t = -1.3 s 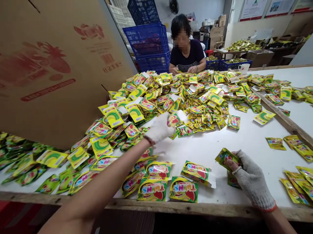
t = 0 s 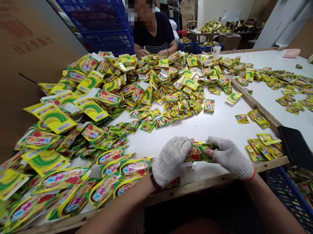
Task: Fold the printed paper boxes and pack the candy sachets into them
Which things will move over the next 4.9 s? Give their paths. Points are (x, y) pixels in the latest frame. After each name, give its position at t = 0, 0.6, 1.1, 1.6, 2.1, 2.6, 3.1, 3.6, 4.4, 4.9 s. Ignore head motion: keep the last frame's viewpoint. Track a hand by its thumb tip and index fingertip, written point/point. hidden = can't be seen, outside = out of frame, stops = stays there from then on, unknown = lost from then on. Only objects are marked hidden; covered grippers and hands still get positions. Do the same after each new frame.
printed yellow-green candy box: (195, 153) (190, 143) (179, 161) (195, 165) stops
green candy sachet: (213, 155) (213, 155) (213, 155) (213, 151) (214, 150) (202, 148) (204, 134) (201, 145) (197, 140) (216, 136)
yellow candy sachet: hidden hidden hidden hidden (202, 112) (198, 142) (196, 135) (199, 137) hidden hidden
left hand: (190, 157)/(193, 141) (186, 150)/(188, 134) (177, 170)/(181, 151) (195, 127)/(195, 125) (201, 113)/(200, 109) (204, 145)/(199, 141) (196, 131)/(197, 132) (203, 140)/(203, 139) unknown
right hand: (205, 149)/(205, 152) (203, 147)/(194, 141) (217, 148)/(214, 149) (216, 152)/(215, 148) (219, 150)/(216, 146) (207, 143)/(206, 142) (207, 135)/(207, 134) (206, 139)/(207, 145) (198, 141)/(197, 141) unknown

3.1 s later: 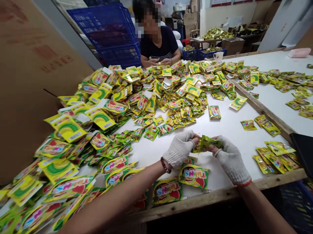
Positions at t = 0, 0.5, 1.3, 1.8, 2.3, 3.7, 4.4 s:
printed yellow-green candy box: hidden hidden hidden hidden (207, 151) (199, 147) (212, 157)
green candy sachet: (208, 143) (206, 155) (202, 148) (224, 144) (254, 140) (247, 146) (230, 157)
left hand: (199, 140)/(200, 141) (206, 150)/(206, 149) unknown
right hand: (210, 145)/(211, 143) (210, 149)/(210, 155) (201, 151)/(201, 151) unknown

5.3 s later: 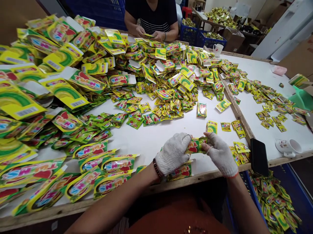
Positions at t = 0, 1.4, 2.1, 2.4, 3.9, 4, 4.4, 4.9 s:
printed yellow-green candy box: (194, 146) (171, 160) (163, 158) stops
printed yellow-green candy box: (211, 128) (211, 128) (211, 128) (211, 128) (215, 143) (211, 145) (196, 144) (194, 147)
yellow candy sachet: (226, 127) hidden (222, 131) (222, 132) (234, 143) (227, 142) (215, 141) (210, 148)
green candy sachet: hidden hidden (153, 120) (146, 121) hidden hidden hidden hidden
left hand: (187, 152)/(192, 139) (175, 169)/(168, 156) (153, 121)/(150, 117) (147, 118)/(144, 120) (213, 138)/(217, 140) (212, 142)/(212, 136) (192, 148)/(193, 137) (191, 152)/(193, 142)
right hand: (202, 144)/(201, 138) (219, 129)/(219, 125) (222, 128)/(226, 128) (223, 132)/(224, 131) (234, 141)/(229, 137) (227, 139)/(222, 135) (215, 138)/(214, 137) (208, 147)/(207, 147)

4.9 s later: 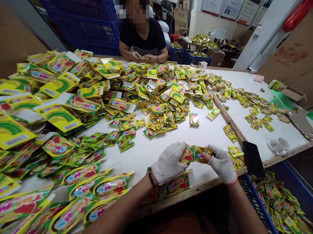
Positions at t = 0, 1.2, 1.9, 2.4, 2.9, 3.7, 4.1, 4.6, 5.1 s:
printed yellow-green candy box: (178, 184) (178, 184) (178, 184) (178, 184) (178, 184) (178, 184) (178, 184) (178, 184) (170, 164)
printed yellow-green candy box: (188, 155) (195, 170) (165, 174) (175, 184) (161, 181) (169, 182) (167, 186) (168, 187) (200, 168)
left hand: (186, 161)/(188, 150) (196, 178)/(194, 161) (166, 182)/(156, 167) (168, 190)/(167, 186) (155, 184)/(153, 176) (164, 175)/(164, 163) (163, 179)/(163, 178) (161, 192)/(168, 189) (169, 169)/(170, 155)
right hand: (201, 153)/(202, 153) (198, 181)/(190, 178) unknown

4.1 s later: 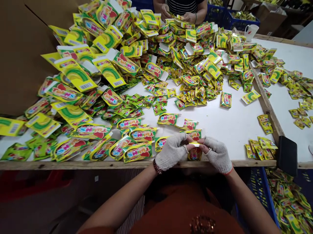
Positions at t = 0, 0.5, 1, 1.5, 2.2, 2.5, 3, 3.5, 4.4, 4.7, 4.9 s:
printed yellow-green candy box: (193, 135) (193, 135) (195, 136) (195, 147) (196, 151) (196, 152) (197, 153) (205, 151) (228, 142) stops
printed yellow-green candy box: (162, 144) (162, 144) (162, 144) (162, 144) (162, 144) (162, 144) (162, 144) (162, 144) (192, 149) (189, 150) (188, 151)
printed yellow-green candy box: (195, 151) (196, 153) (228, 147) (239, 144) stops
left hand: (194, 145)/(192, 144) (191, 154)/(197, 154) (196, 139)/(198, 128) (196, 142)/(194, 132) (195, 146)/(196, 145) (196, 144)/(196, 146) (193, 153)/(198, 152) (187, 147)/(188, 139) (187, 147)/(189, 142) (187, 147)/(187, 136) (185, 146)/(187, 139)
right hand: (200, 146)/(195, 144) (204, 155)/(198, 147) (236, 141)/(232, 139) (204, 144)/(207, 141) (202, 144)/(199, 146) (201, 144)/(199, 144) (204, 152)/(198, 149) (214, 145)/(208, 144) (199, 146)/(198, 145) (196, 144)/(194, 147) (195, 143)/(193, 146)

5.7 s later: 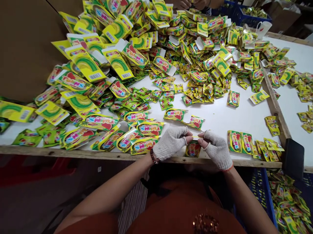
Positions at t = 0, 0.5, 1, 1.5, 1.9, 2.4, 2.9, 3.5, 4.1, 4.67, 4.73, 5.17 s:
printed yellow-green candy box: (196, 122) (196, 122) (196, 122) (196, 122) (196, 122) (196, 122) (196, 121) (197, 136) (194, 146) (195, 147) stops
printed yellow-green candy box: (193, 148) (193, 148) (220, 138) stops
printed yellow-green candy box: (175, 114) (175, 114) (183, 115) (190, 146) (190, 146) (190, 147) (201, 146) (218, 132) stops
left hand: (192, 137)/(192, 138) (191, 145)/(195, 147) (183, 116)/(186, 111) (188, 141)/(189, 138) (189, 139)/(189, 135) (190, 138)/(190, 140) (195, 131)/(197, 131) (197, 132)/(199, 126) (192, 140)/(192, 138) (194, 138)/(193, 139) (194, 138)/(193, 138) (195, 147)/(195, 145)
right hand: (199, 140)/(197, 137) (200, 144)/(194, 144) (222, 136)/(220, 132) (199, 140)/(197, 136) (197, 137)/(195, 135) (196, 139)/(194, 140) (209, 136)/(204, 135) (205, 138)/(211, 138) (201, 142)/(198, 140) (200, 139)/(198, 138) (200, 139)/(198, 138) (201, 144)/(197, 143)

